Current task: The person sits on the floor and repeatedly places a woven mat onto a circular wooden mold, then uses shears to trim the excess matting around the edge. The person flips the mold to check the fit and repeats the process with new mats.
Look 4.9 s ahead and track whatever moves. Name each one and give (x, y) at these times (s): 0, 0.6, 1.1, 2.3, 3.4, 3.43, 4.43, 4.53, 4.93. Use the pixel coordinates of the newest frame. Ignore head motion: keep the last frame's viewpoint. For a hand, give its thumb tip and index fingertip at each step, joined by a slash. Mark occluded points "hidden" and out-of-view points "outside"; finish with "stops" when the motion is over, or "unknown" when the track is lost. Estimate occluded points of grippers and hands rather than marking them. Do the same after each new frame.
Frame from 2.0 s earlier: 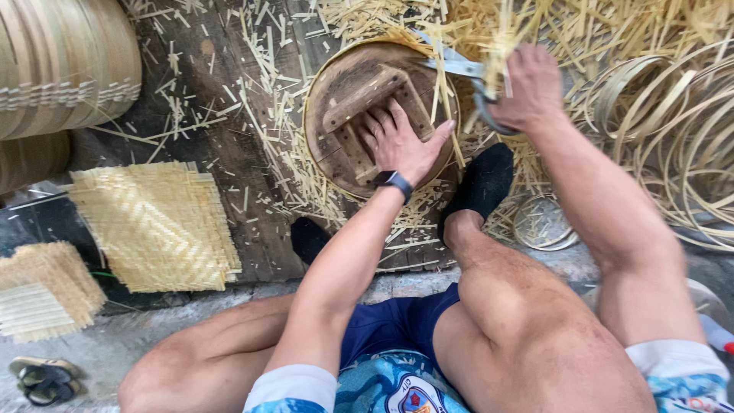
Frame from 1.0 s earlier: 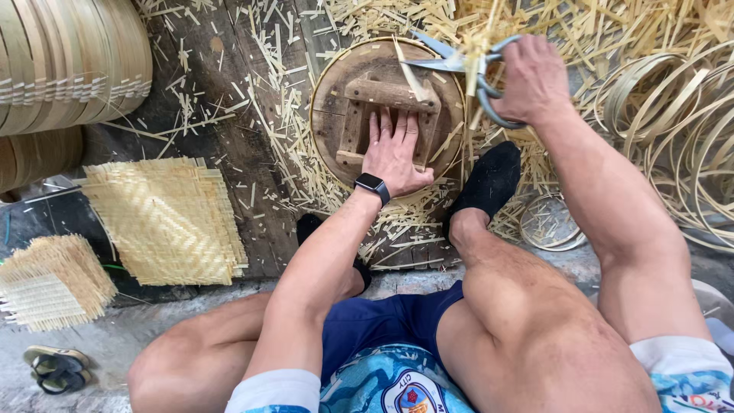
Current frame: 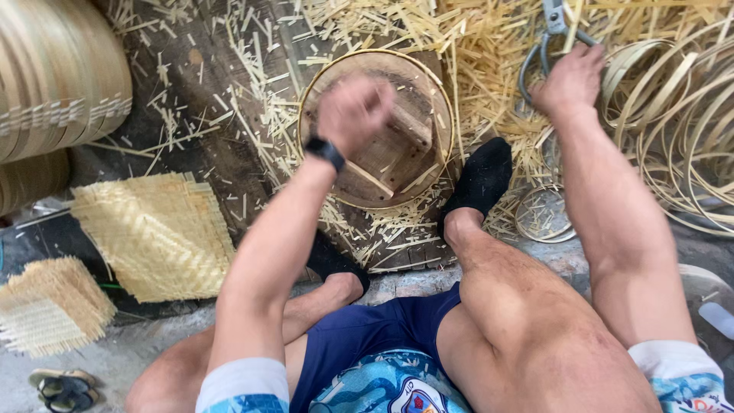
round wooden mold: (376, 128) (382, 127) (371, 136) (374, 104) (495, 125) (492, 122) (360, 85) (364, 83) (369, 79)
large metal shears: (555, 29) (540, 9) stops
round woven bamboo tray: (376, 131) (382, 129) (371, 138) (374, 109) hidden hidden hidden hidden hidden
woven bamboo mat: (155, 236) (155, 236) (155, 236) (155, 236) (155, 236) (155, 236) (162, 251) stops
left hand: (385, 89)/(386, 100) (412, 54)/(402, 49) (305, 105)/(301, 105) (365, 178)/(360, 178) unknown
right hand: (543, 69)/(574, 52) (448, 109)/(453, 115) (486, 92)/(489, 89) (451, 129)/(454, 130) (542, 144)/(527, 125) (539, 142)/(522, 123) (425, 151)/(416, 165) (429, 155)/(423, 166) (433, 158)/(428, 163)

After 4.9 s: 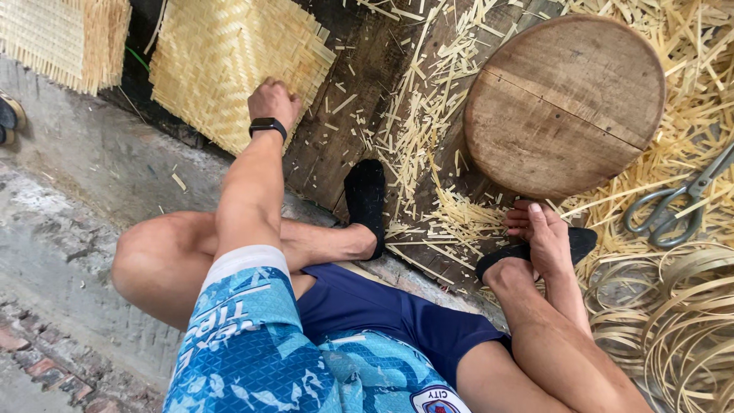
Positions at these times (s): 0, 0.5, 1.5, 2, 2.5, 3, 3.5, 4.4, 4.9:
round wooden mold: (564, 107) (563, 104) (569, 100) (556, 101) (543, 101) (528, 102) hidden hidden hidden
woven bamboo mat: (239, 64) (236, 64) (242, 44) (567, 129) (552, 127) (609, 164) (561, 126) (539, 139) (539, 139)
left hand: (292, 95)/(283, 95) (293, 91)/(283, 87) (271, 49)/(256, 39) (512, 206)/(513, 203) (456, 96)/(446, 88) (523, 198)/(518, 197) (470, 91)/(462, 85) (471, 64)/(449, 6) outside
right hand: (533, 205)/(517, 204) (534, 203)/(521, 202) (544, 199)/(534, 197) (606, 178)/(603, 166) (583, 164)/(637, 155) (508, 167)/(542, 135) (520, 166)/(558, 131) outside outside

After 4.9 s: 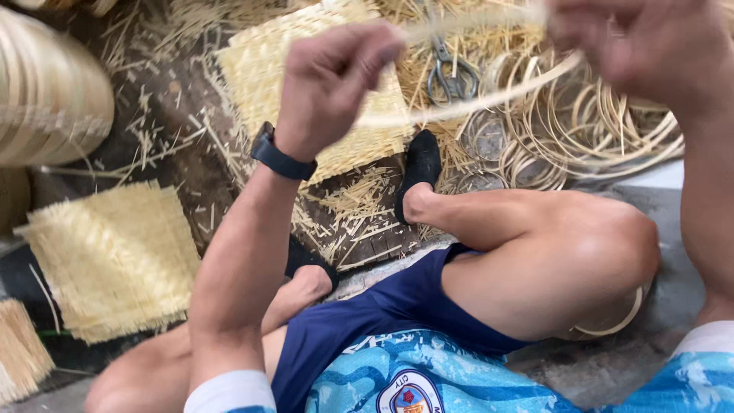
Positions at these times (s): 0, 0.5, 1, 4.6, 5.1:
woven bamboo mat: (315, 98) (315, 98) (315, 98) (295, 120) (282, 102)
thin bamboo hoop: (464, 67) (285, 136) (269, 107) (278, 113) (274, 97)
left hand: (374, 53)/(374, 22) (199, 82)/(223, 96) (224, 138)/(230, 124) (311, 85)/(309, 91) unknown
right hand: (553, 48)/(555, 39) (461, 4)/(477, 34) (379, 73)/(380, 73) (301, 71)/(301, 65) (336, 60)/(344, 75)

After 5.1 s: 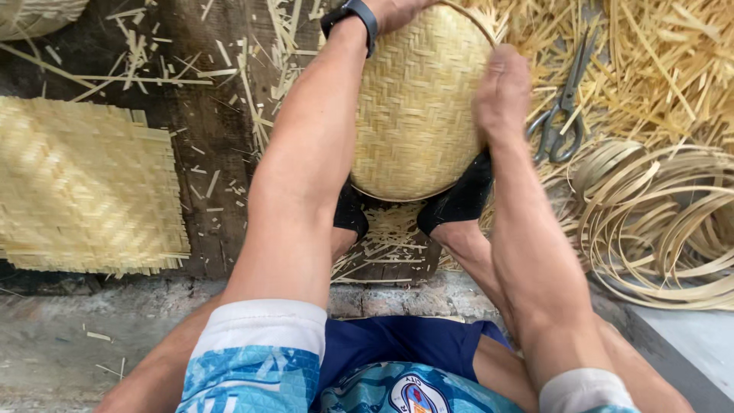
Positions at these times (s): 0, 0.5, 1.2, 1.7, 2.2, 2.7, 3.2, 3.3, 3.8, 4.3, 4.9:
round wooden mold: hidden hidden hidden hidden hidden (421, 115) (426, 127) (423, 135) (415, 135) (415, 120) (416, 119)
large metal shears: (567, 101) (567, 101) (567, 101) (567, 101) (567, 101) (567, 101) (567, 101) (567, 101) (527, 112) (478, 122) (481, 116)
woven bamboo mat: (419, 101) (434, 106) (429, 227) (429, 227) (515, 98) (457, 146) (458, 159) (458, 164) (467, 160) (468, 145) (471, 141)
thin bamboo hoop: (419, 101) (432, 107) (427, 219) (427, 219) hidden hidden hidden hidden hidden hidden hidden
right hand: (505, 41)/(493, 58) (505, 36)/(479, 53) (581, 128)/(588, 138) (543, 177)/(546, 167) (601, 95)/(565, 92) (494, 115)/(517, 92) (440, 127)/(452, 80) (440, 135)/(452, 93) (523, 153)/(540, 143) (498, 158)/(524, 143) (510, 138)/(524, 140)

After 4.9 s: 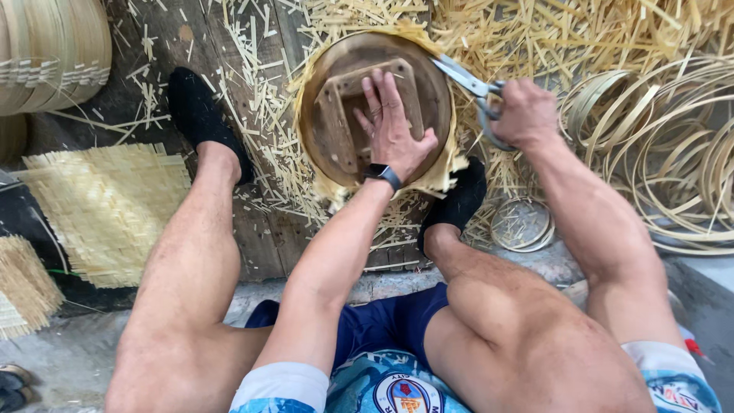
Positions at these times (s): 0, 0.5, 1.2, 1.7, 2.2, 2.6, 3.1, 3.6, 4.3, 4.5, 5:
large metal shears: (482, 91) (486, 89) (469, 85) (459, 72) (454, 62) (448, 61) (450, 73) (451, 67) (459, 79) (439, 70) (446, 72)
left hand: (432, 131)/(383, 72) (418, 153)/(404, 82) (423, 97)/(364, 85) (429, 140)/(393, 95) (412, 166)/(402, 112) (397, 177)/(402, 124) (421, 119)/(360, 78) (415, 154)/(387, 84) (416, 125)/(359, 101) (421, 118)/(359, 93) (416, 141)/(371, 94)
right hand: (492, 104)/(509, 101) (496, 102)/(510, 100) (474, 109)/(497, 84) (470, 93)/(492, 76) (473, 84)/(488, 60) (479, 84)/(491, 63) (466, 96)/(491, 72) (467, 93)/(490, 78) (469, 105)/(485, 85) (463, 90)/(482, 73) (469, 75)/(481, 69)

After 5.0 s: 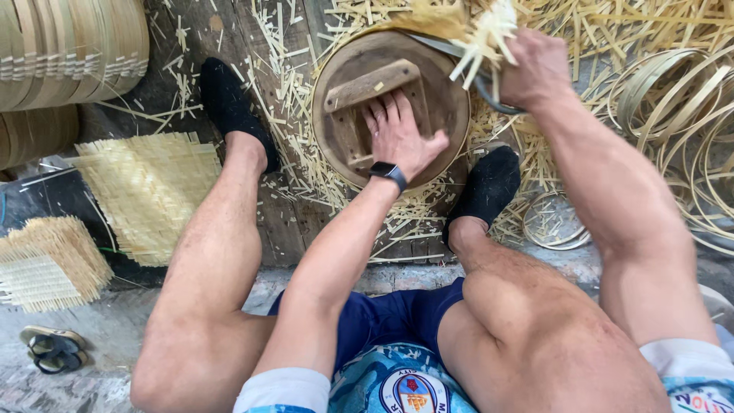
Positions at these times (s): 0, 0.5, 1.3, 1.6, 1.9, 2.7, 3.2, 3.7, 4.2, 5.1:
round wooden mold: (391, 110) (389, 108) (395, 115) (395, 114) (394, 113) (401, 109) (392, 119) (410, 91) (407, 94) (464, 122)
large metal shears: (476, 60) (503, 69) (604, 113) (555, 95) (624, 32) (574, 41) stops
woven bamboo mat: (391, 110) (389, 109) (395, 116) (395, 115) (394, 114) (400, 112) (392, 121) (410, 94) (407, 98) (316, 87)
thin bamboo hoop: hidden hidden hidden (395, 115) (394, 114) (400, 112) (392, 121) (410, 94) (407, 98) (315, 84)
left hand: (441, 136)/(394, 87) (425, 161)/(407, 96) (414, 176)/(417, 113) (416, 173)/(417, 112) (405, 89)/(393, 98) (428, 41)/(421, 37) (331, 83)/(326, 84) (370, 158)/(368, 157) (367, 151)/(363, 149) (197, 71)/(224, 56)
right hand: (503, 62)/(518, 53) (508, 78)/(532, 71) (572, 116)/(590, 125) (563, 101)/(583, 101) (604, 24)/(640, 25) (468, 104)/(474, 109) (464, 134)/(466, 129) (489, 115)/(491, 117) (463, 113)/(485, 84) (517, 107)/(478, 105)

